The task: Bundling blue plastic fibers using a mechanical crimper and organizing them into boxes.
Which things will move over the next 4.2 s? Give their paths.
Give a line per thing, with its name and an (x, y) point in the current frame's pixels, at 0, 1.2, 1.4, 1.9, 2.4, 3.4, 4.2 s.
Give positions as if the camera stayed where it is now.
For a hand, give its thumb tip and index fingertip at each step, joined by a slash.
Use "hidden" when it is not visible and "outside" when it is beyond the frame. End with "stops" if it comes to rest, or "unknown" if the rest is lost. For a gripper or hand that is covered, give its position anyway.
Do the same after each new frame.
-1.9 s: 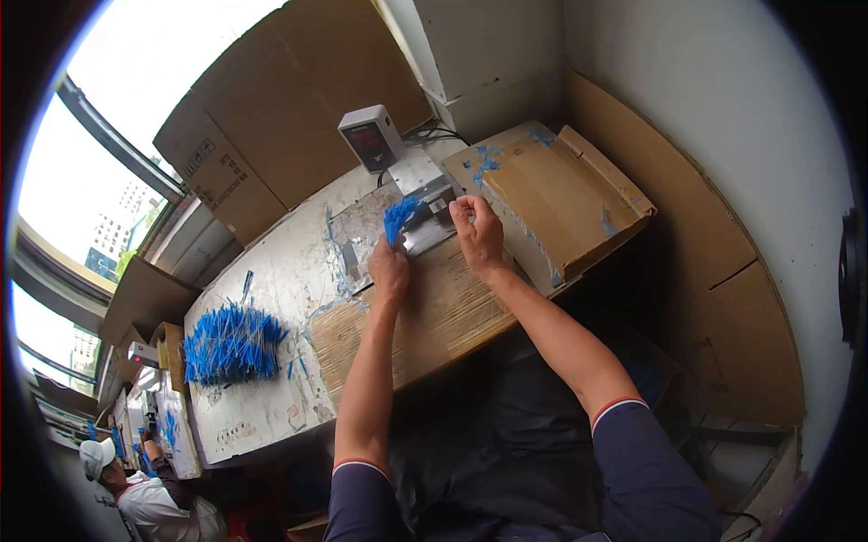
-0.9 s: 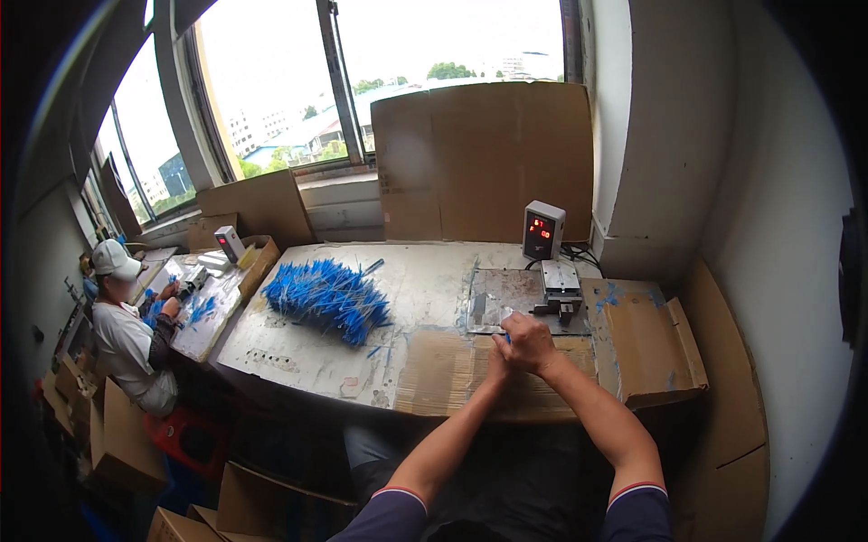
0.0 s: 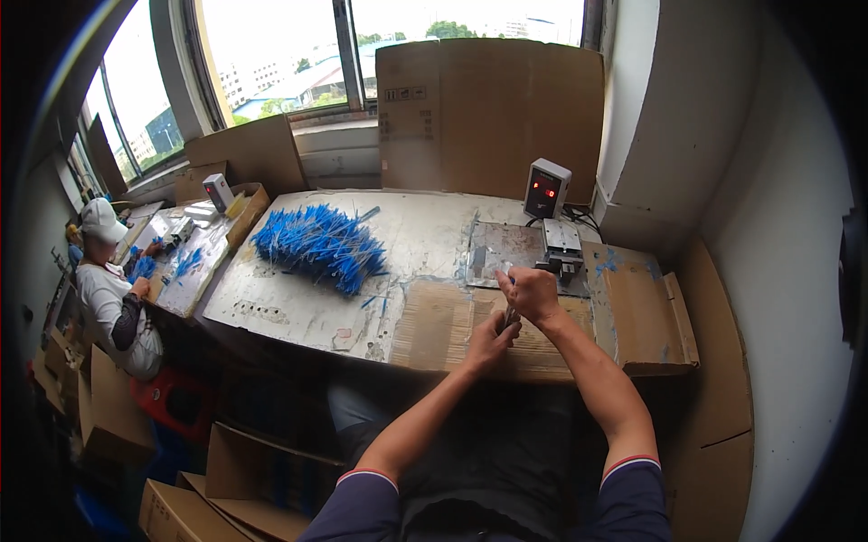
bundle of blue-tipped fibers: (511, 306) (305, 296) (225, 312) (289, 344) (215, 299) (296, 341) (459, 386)
left hand: (516, 321)/(514, 321) (318, 318)/(310, 328) (259, 323)/(252, 332) (277, 362)/(274, 361) (243, 315)/(236, 324) (299, 353)/(310, 371) (459, 407)/(464, 423)
right hand: (496, 275)/(512, 285) (512, 302)/(504, 311) (507, 306)/(502, 312) (493, 309)/(491, 315) (504, 309)/(502, 313) (503, 308)/(502, 315) (443, 395)/(440, 394)

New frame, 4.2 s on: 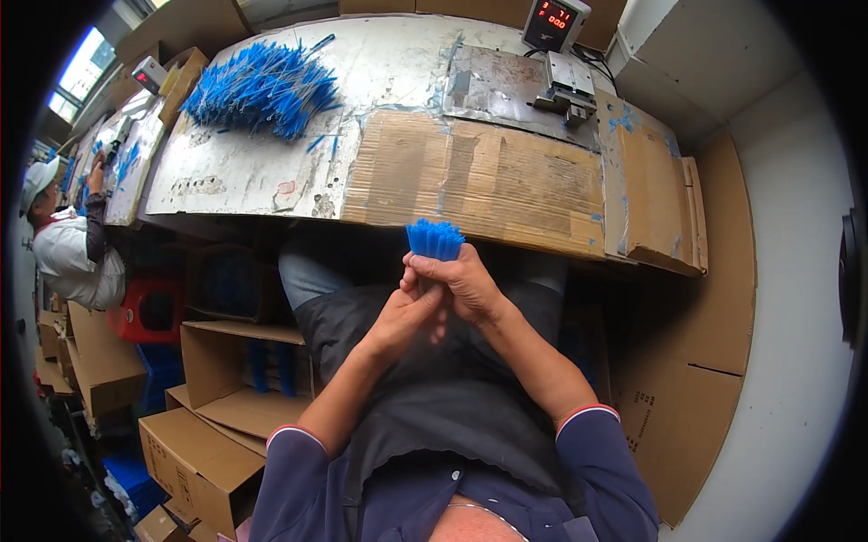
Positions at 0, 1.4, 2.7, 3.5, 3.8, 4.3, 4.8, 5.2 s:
bundle of blue-tipped fibers: (434, 252) (451, 280) (446, 285) (444, 289) stops
left hand: (433, 281)/(440, 300) (428, 265)/(425, 253) (433, 268)/(429, 249) (438, 272)/(439, 276) (433, 274)/(429, 270) (431, 277)/(438, 268) (442, 287)/(442, 278) (434, 284)/(432, 277)
right hand: (412, 265)/(409, 263) (434, 278)/(431, 277) (443, 281)/(427, 268) (450, 289)/(426, 276) (448, 287)/(426, 273) (451, 286)/(433, 268) (433, 302)/(416, 290) (453, 298)/(423, 275)

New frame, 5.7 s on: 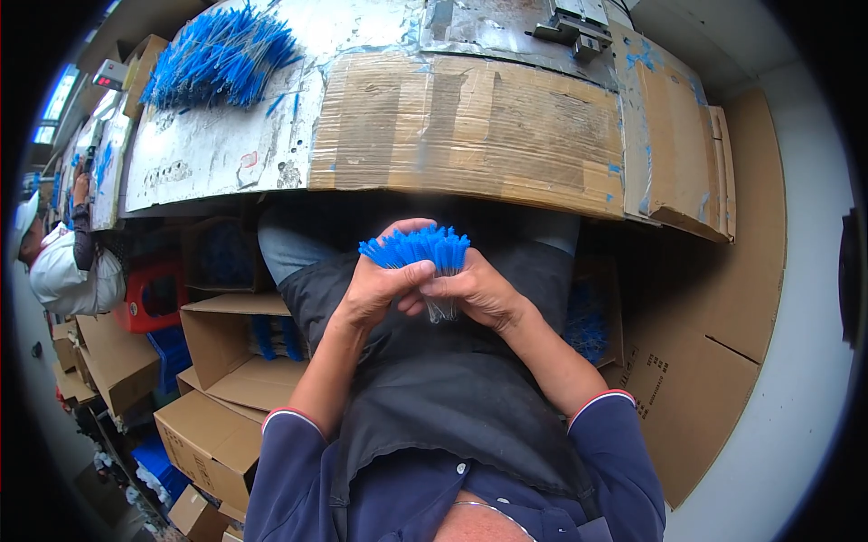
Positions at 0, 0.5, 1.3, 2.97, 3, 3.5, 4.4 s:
bundle of blue-tipped fibers: (426, 263) (433, 307) (455, 234) (386, 220) (374, 225) (299, 224) (277, 354)
left hand: (430, 266)/(427, 228) (430, 284)/(444, 265) (450, 276)/(431, 241) (384, 258)/(370, 218) (390, 258)/(367, 217) (300, 240)/(302, 224) (278, 351)/(284, 350)
right hand: (423, 285)/(406, 269) (415, 324)/(407, 310) (434, 229)/(426, 216) (420, 173)/(408, 202) (404, 180)/(392, 208) (305, 233)/(313, 216) (215, 176)/(185, 168)

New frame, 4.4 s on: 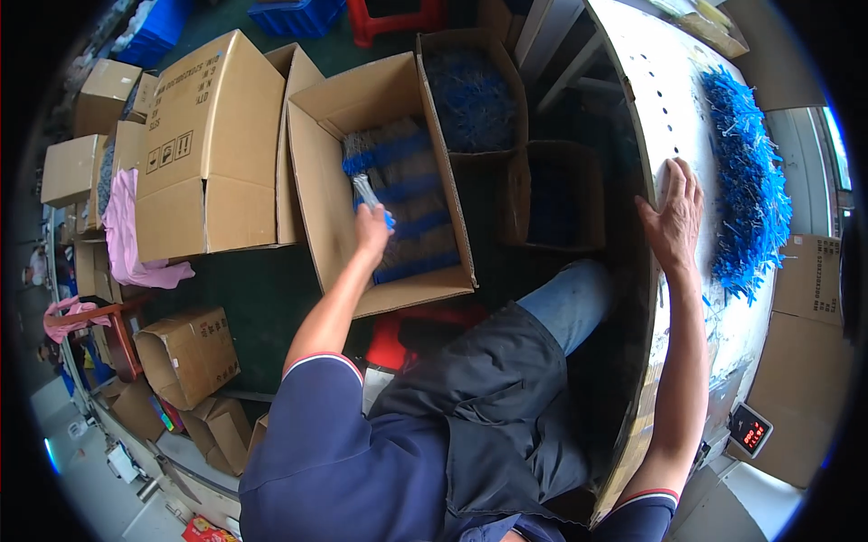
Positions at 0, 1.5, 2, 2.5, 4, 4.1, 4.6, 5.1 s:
bundle of blue-tipped fibers: (373, 201) (359, 193) (361, 194) (360, 199) (369, 175) stops
left hand: (378, 204)/(380, 209) (368, 195)/(352, 192) (380, 191)/(378, 187) (390, 188)/(387, 190) (386, 194)/(384, 196) (389, 188)/(387, 190) (416, 190)/(408, 184) (377, 232)/(373, 235)
right hand: (653, 197)/(674, 163) (666, 158)/(671, 119) unknown

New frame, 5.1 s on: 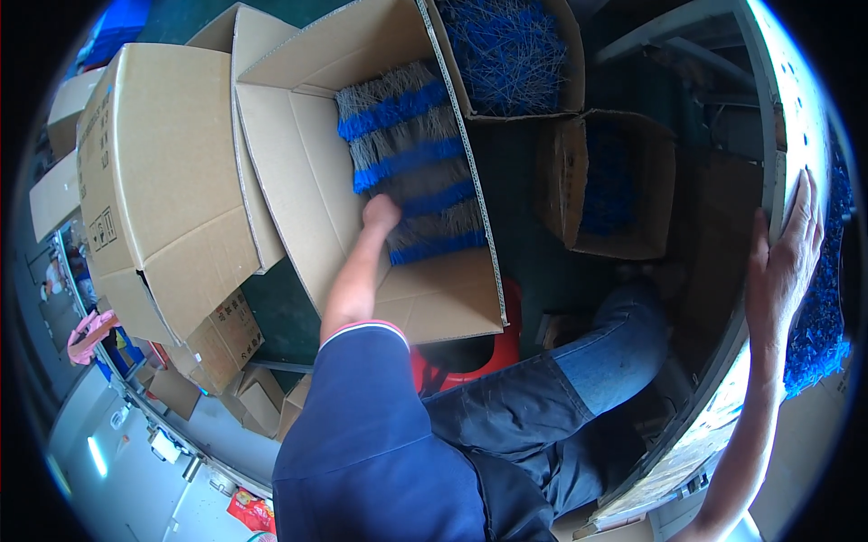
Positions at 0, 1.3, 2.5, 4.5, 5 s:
left hand: (393, 204)/(389, 205) (385, 130)/(386, 127) (422, 230)/(426, 222) (791, 331)/(807, 317) (789, 334)/(802, 320)

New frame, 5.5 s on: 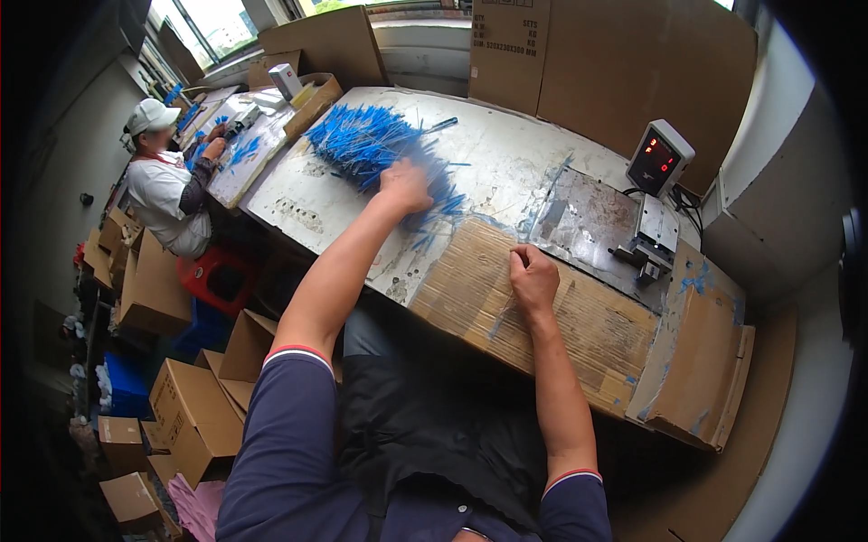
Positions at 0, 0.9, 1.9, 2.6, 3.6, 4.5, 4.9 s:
loose handful of blue-tipped fibers: (434, 201) (441, 189) (444, 202) (444, 209) (450, 214) (455, 220) (461, 225)
left hand: (431, 204)/(414, 178) (449, 197)/(431, 176) (443, 206)/(440, 190) (443, 224)/(437, 202) (441, 230)/(437, 207) (442, 246)/(437, 214) (448, 252)/(445, 220)
right hand: (514, 252)/(515, 251) (523, 241)/(525, 239) (454, 168)/(466, 170) (441, 188)/(443, 177) (441, 189)/(436, 172) (443, 172)/(432, 165) (442, 163)/(429, 157)

